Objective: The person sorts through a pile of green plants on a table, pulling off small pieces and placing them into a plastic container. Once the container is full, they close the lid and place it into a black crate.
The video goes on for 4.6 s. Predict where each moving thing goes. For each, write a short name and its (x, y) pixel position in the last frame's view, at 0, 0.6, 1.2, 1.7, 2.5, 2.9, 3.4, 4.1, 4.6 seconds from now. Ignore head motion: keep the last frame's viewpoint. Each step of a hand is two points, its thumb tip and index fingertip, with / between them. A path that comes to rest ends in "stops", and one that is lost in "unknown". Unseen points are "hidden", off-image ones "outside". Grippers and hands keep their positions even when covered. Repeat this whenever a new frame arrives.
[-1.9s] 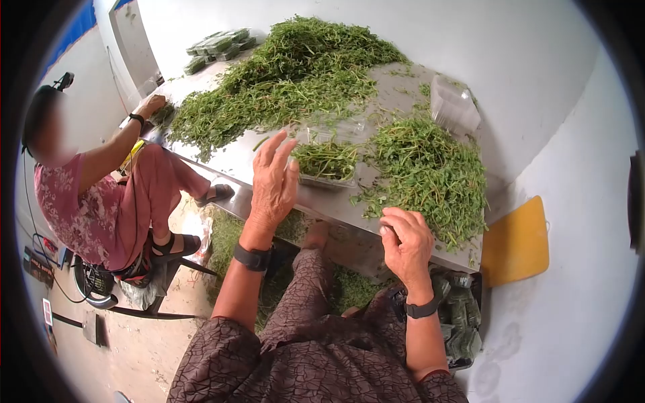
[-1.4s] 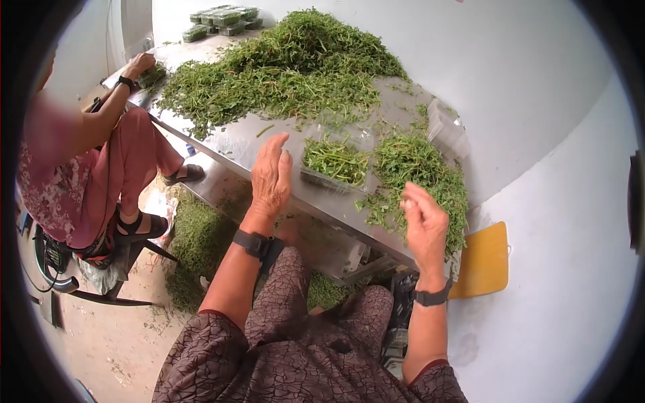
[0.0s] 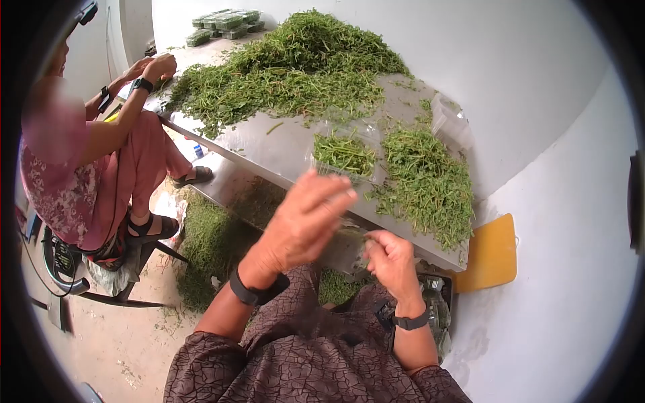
small green plant sprig: (355, 235) (355, 286) (377, 264) (384, 250) hidden hidden hidden hidden hidden
left hand: (328, 217)/(344, 194) (348, 298)/(347, 295) (366, 261)/(379, 267) (376, 223)/(383, 224) (338, 327)/(342, 324) (316, 349)/(319, 345) (312, 359)/(315, 354) (316, 357)/(322, 343) (314, 353)/(322, 339)
right hand: (368, 243)/(364, 237) (366, 284)/(368, 286) (380, 278)/(378, 271) (395, 264)/(396, 253) (363, 340)/(358, 333) (366, 352)/(361, 348) (366, 358)/(357, 353) (356, 361)/(355, 350) (346, 359)/(354, 346)

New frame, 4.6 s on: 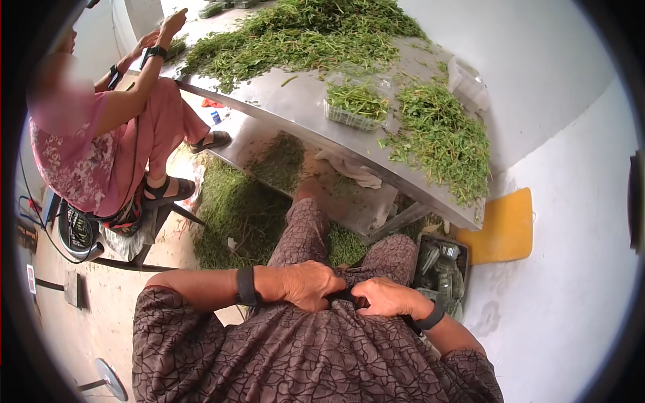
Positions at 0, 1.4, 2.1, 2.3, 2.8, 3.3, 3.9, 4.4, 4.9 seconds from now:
left hand: (322, 306)/(332, 292) (303, 310)/(307, 297) (287, 329)/(302, 310) (293, 326)/(302, 306) (278, 310)/(285, 294) (299, 314)/(307, 301) (293, 310)/(296, 296) (294, 300)/(291, 289) (308, 292)/(305, 285)
right hand: (354, 315)/(364, 302) (340, 301)/(349, 293) (341, 304)/(350, 296) (341, 303)/(350, 295) (328, 307)/(335, 296) (351, 302)/(357, 294) (343, 300)/(344, 291) (349, 293)/(345, 286) (348, 287)/(346, 281)

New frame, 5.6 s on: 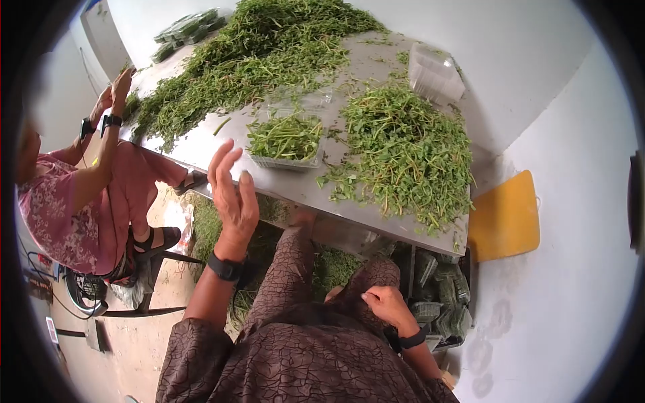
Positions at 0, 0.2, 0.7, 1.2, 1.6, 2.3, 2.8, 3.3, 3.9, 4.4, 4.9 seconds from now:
left hand: (244, 173)/(240, 150) (226, 141)/(229, 121) (223, 136)/(238, 126) (229, 137)/(241, 127) (241, 136)/(249, 126) (245, 136)/(251, 128) (245, 136)/(252, 128) (247, 138)/(252, 129) (244, 138)/(252, 129) stops
right hand: (362, 298)/(364, 299) (362, 298)/(364, 300) (366, 291)/(366, 296) (399, 301)/(399, 299) (442, 199)/(448, 185) (442, 156)/(444, 156) (415, 170)/(427, 160) (417, 128)/(417, 126) (364, 127)/(368, 112) (389, 188)/(390, 180) (394, 206)/(400, 196)

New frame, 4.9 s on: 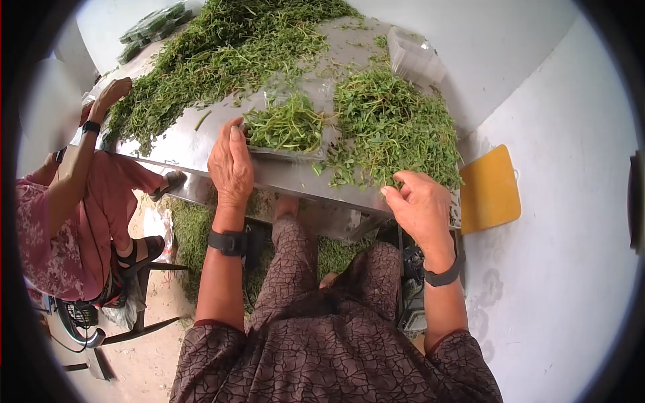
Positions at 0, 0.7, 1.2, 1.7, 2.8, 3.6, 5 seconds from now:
right hand: (393, 187)/(399, 177) (399, 151)/(401, 145) (416, 125)/(415, 123) (319, 93)/(319, 75) (392, 196)/(378, 190) (365, 198)/(354, 185) (330, 176)/(324, 155)

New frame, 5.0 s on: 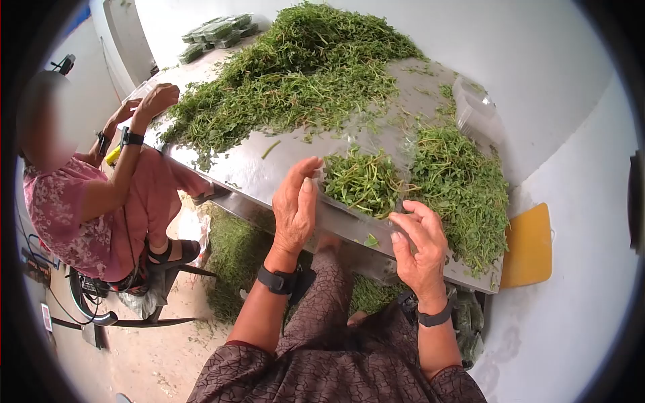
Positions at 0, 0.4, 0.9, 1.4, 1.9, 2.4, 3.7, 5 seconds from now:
clear plastic clamshell container: (361, 183) (365, 182) (372, 183) (367, 187) (368, 189) (366, 191) (347, 190) (307, 183)
left hand: (308, 177)/(317, 159) (352, 173)/(338, 142) (334, 163)/(351, 145) (326, 188)/(342, 166) (341, 189)/(341, 174) (356, 191)/(354, 169) (326, 197)/(288, 167) (289, 225)/(285, 190)
right hand: (396, 235)/(395, 215) (394, 240)/(394, 216) (395, 238)/(395, 216) (394, 236)/(393, 215) (397, 236)/(395, 215) (397, 236)/(394, 213) (362, 265)/(358, 251) (421, 230)/(420, 220)

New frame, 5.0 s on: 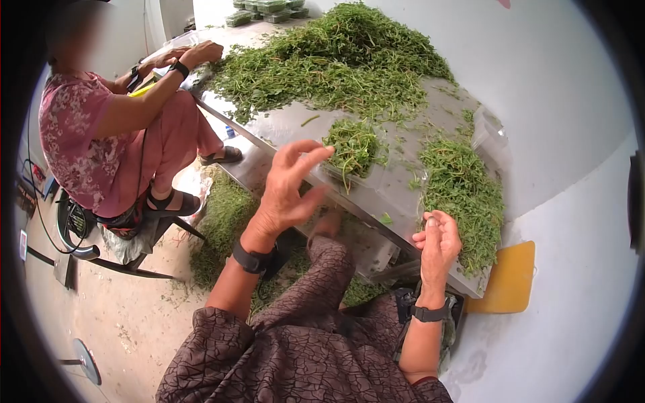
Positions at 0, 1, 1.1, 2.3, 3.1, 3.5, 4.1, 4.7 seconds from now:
thin leafy green stem: (422, 201) (419, 201) (418, 201) (420, 200) (419, 214) (419, 217) (415, 218) hidden
left hand: (322, 185)/(331, 151) (333, 148)/(334, 132) (333, 149)/(334, 137) (334, 168)/(343, 145) (377, 195)/(377, 179) (365, 173)/(363, 168) (308, 149)/(304, 140) (302, 165)/(309, 143)
right hand: (432, 219)/(431, 212) (421, 227)/(421, 220) (420, 227)/(420, 221) (420, 229)/(419, 223) (425, 228)/(421, 221) (427, 230)/(422, 221) (423, 230)/(419, 226) (413, 199)/(409, 190)

